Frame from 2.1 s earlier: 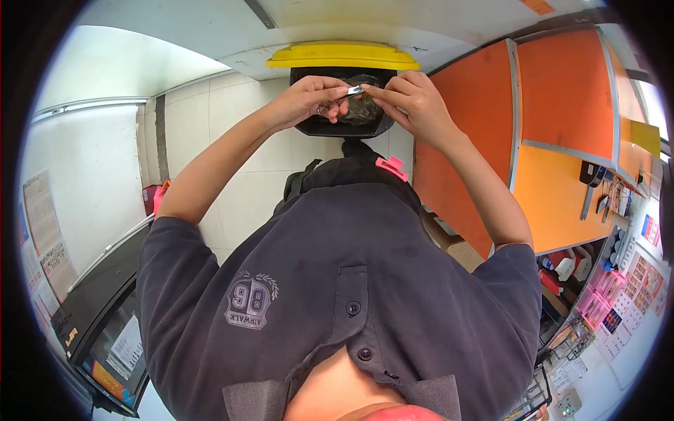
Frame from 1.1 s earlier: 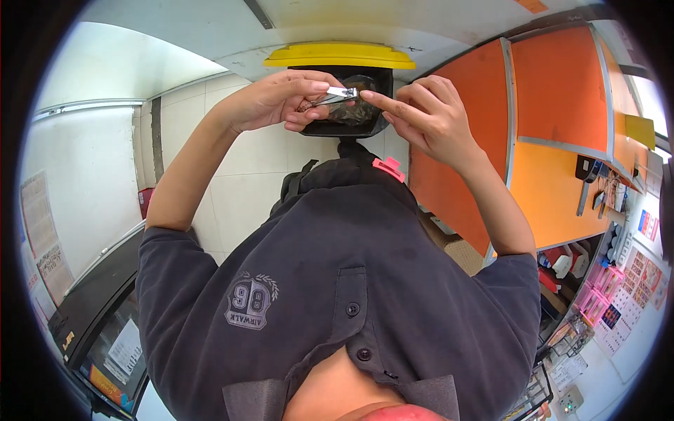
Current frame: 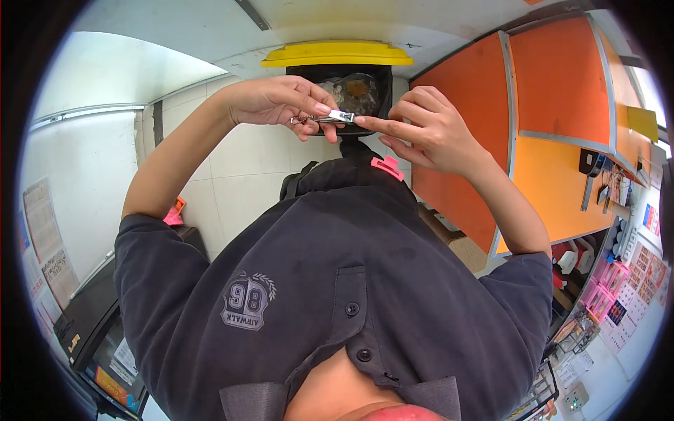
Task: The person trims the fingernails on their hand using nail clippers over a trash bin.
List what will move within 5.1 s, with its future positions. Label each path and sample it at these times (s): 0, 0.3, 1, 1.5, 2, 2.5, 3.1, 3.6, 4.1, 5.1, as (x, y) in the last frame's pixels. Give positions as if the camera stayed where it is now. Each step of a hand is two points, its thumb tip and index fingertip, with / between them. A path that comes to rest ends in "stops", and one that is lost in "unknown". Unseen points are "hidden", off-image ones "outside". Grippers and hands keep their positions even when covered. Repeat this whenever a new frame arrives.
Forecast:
silver nail clippers: (337, 117) (342, 108) (346, 92) (340, 103) (338, 117) (338, 117) (332, 125) (342, 126) (342, 130) (351, 115)
left hand: (327, 110)/(335, 123) (335, 102)/(341, 114) (339, 84)/(344, 96) (334, 92)/(336, 110) (332, 106)/(334, 126) (329, 106)/(334, 125) (330, 112)/(333, 132) (337, 117)/(342, 131) (339, 121)/(340, 133) (345, 110)/(344, 119)
right hand: (386, 135)/(362, 122) (388, 127)/(364, 112) (389, 115)/(368, 97) (391, 123)/(362, 112) (397, 143)/(358, 132) (396, 139)/(361, 126) (386, 156)/(353, 141) (393, 151)/(364, 139) (397, 151)/(362, 143) (400, 133)/(366, 125)

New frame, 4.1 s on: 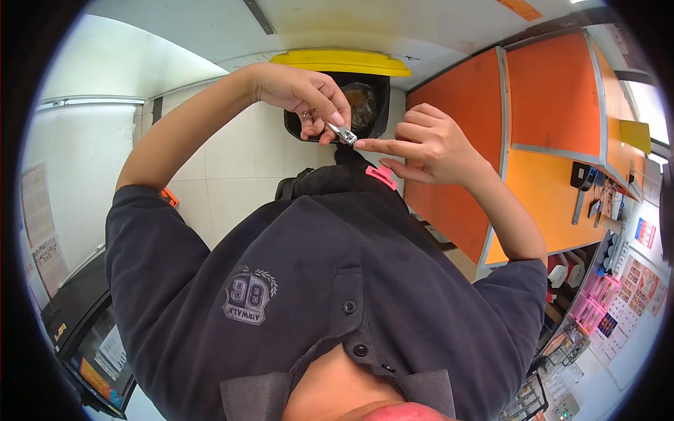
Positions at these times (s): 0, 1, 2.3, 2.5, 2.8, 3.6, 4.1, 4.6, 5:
silver nail clippers: (341, 133) (350, 119) (365, 115) (365, 118) (365, 116) (366, 100) stops
left hand: (339, 124)/(338, 136) (345, 114)/(343, 123) (363, 106)/(359, 120) (363, 110)/(360, 122) (362, 108)/(359, 120) (366, 92)/(364, 103) (367, 86)/(366, 99) stops
right hand: (391, 156)/(359, 146) (395, 139)/(363, 129) (400, 148)/(382, 125) (400, 147)/(384, 128) (400, 145)/(384, 126) (401, 133)/(389, 107) (400, 131)/(390, 106) (395, 130)/(387, 106) (395, 127)/(386, 104)

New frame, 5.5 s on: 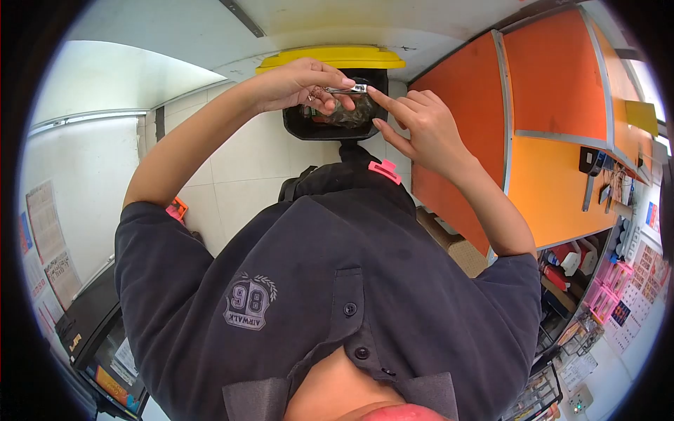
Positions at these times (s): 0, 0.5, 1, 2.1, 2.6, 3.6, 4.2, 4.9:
silver nail clippers: (351, 89) (350, 93) (344, 90) (333, 85) (332, 86) (339, 95) (337, 93) (334, 103)
left hand: (351, 82)/(353, 94) (351, 83)/(354, 96) (341, 81)/(345, 93) (329, 74)/(335, 87) (329, 74)/(330, 90) (334, 83)/(341, 98) (332, 81)/(339, 96) (333, 94)/(326, 107)
right hand: (381, 123)/(375, 94) (376, 127)/(374, 97) (368, 118)/(362, 92) (371, 112)/(353, 87) (377, 111)/(355, 91) (384, 118)/(359, 102) (383, 117)/(358, 100) (380, 127)/(352, 110)

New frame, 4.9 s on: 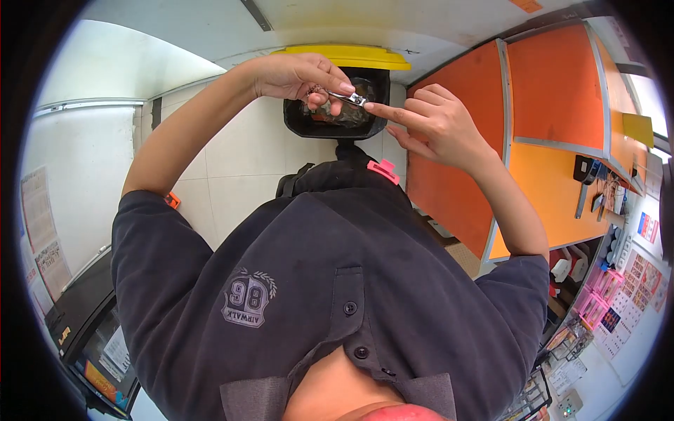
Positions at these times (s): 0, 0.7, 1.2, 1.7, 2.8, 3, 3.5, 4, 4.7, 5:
silver nail clippers: (351, 98) (343, 110) (346, 113) (322, 60) (300, 95) (301, 95) (310, 96) (306, 102) (300, 107) (300, 107)
left hand: (352, 88)/(342, 102) (347, 101)/(336, 114) (345, 107)/(339, 118) (338, 66)/(331, 65) (298, 95)/(301, 96) (298, 91)/(302, 98) (300, 85)/(317, 101) (297, 91)/(315, 107) (291, 95)/(308, 110) (291, 96)/(307, 111)
right hand: (394, 125)/(370, 106) (390, 138)/(359, 124) (387, 136)/(362, 126) (399, 99)/(402, 87) (338, 138)/(337, 124) (349, 125)/(345, 99) (431, 149)/(420, 135) (431, 156)/(415, 150) (360, 224)/(363, 193) (370, 219)/(375, 194)

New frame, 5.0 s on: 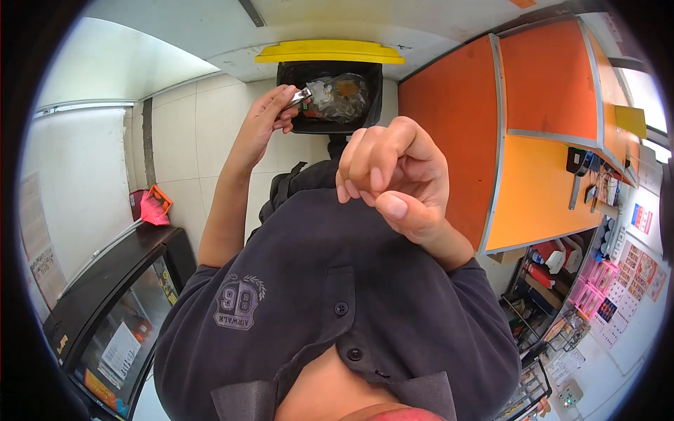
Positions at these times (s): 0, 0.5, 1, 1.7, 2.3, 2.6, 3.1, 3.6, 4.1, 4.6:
silver nail clippers: (298, 98) (312, 99) (320, 89) (347, 146) (342, 144) (340, 143) (344, 111) (349, 99) (351, 94) (347, 89)
left hand: (289, 86)/(305, 102) (305, 87)/(320, 104) (306, 97)/(328, 98) (343, 164)/(350, 145) (341, 153)/(347, 143) (338, 153)/(344, 145) (340, 112)/(343, 114) (346, 96)/(346, 102) (348, 91)/(349, 98) (344, 86)/(347, 93)
right hand: (384, 198)/(386, 175) (432, 125)/(431, 158) (384, 160)/(383, 144) (380, 162)/(380, 159) (369, 161)/(370, 160) (366, 160)/(366, 157) (361, 118)/(361, 117) (362, 104)/(360, 106) (364, 98)/(362, 100) (361, 96)/(358, 96)

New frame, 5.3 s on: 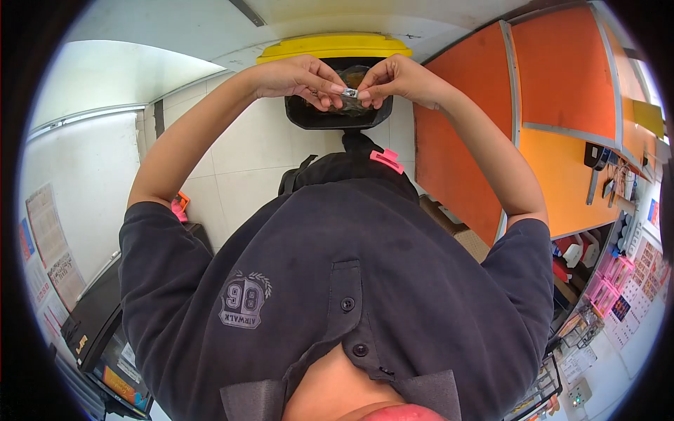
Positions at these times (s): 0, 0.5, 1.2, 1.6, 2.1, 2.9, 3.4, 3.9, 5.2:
silver nail clippers: (348, 93) (346, 93) (366, 103) (376, 118) (391, 113) (396, 125) (398, 126) (397, 131) (394, 118)
left hand: (342, 90)/(346, 97) (339, 90)/(342, 98) (361, 96)/(359, 108) (366, 109)/(372, 119) (395, 102)/(391, 121) (395, 121)/(374, 145) (393, 121)/(383, 143) (394, 126)/(381, 148) (382, 113)/(377, 135)
right hand: (365, 97)/(361, 97) (363, 97)/(360, 98) (381, 108)/(351, 81) (392, 123)/(358, 106) (409, 118)/(376, 92) (420, 129)/(397, 121) (421, 129)/(395, 113) (424, 136)/(386, 108) (425, 121)/(355, 108)

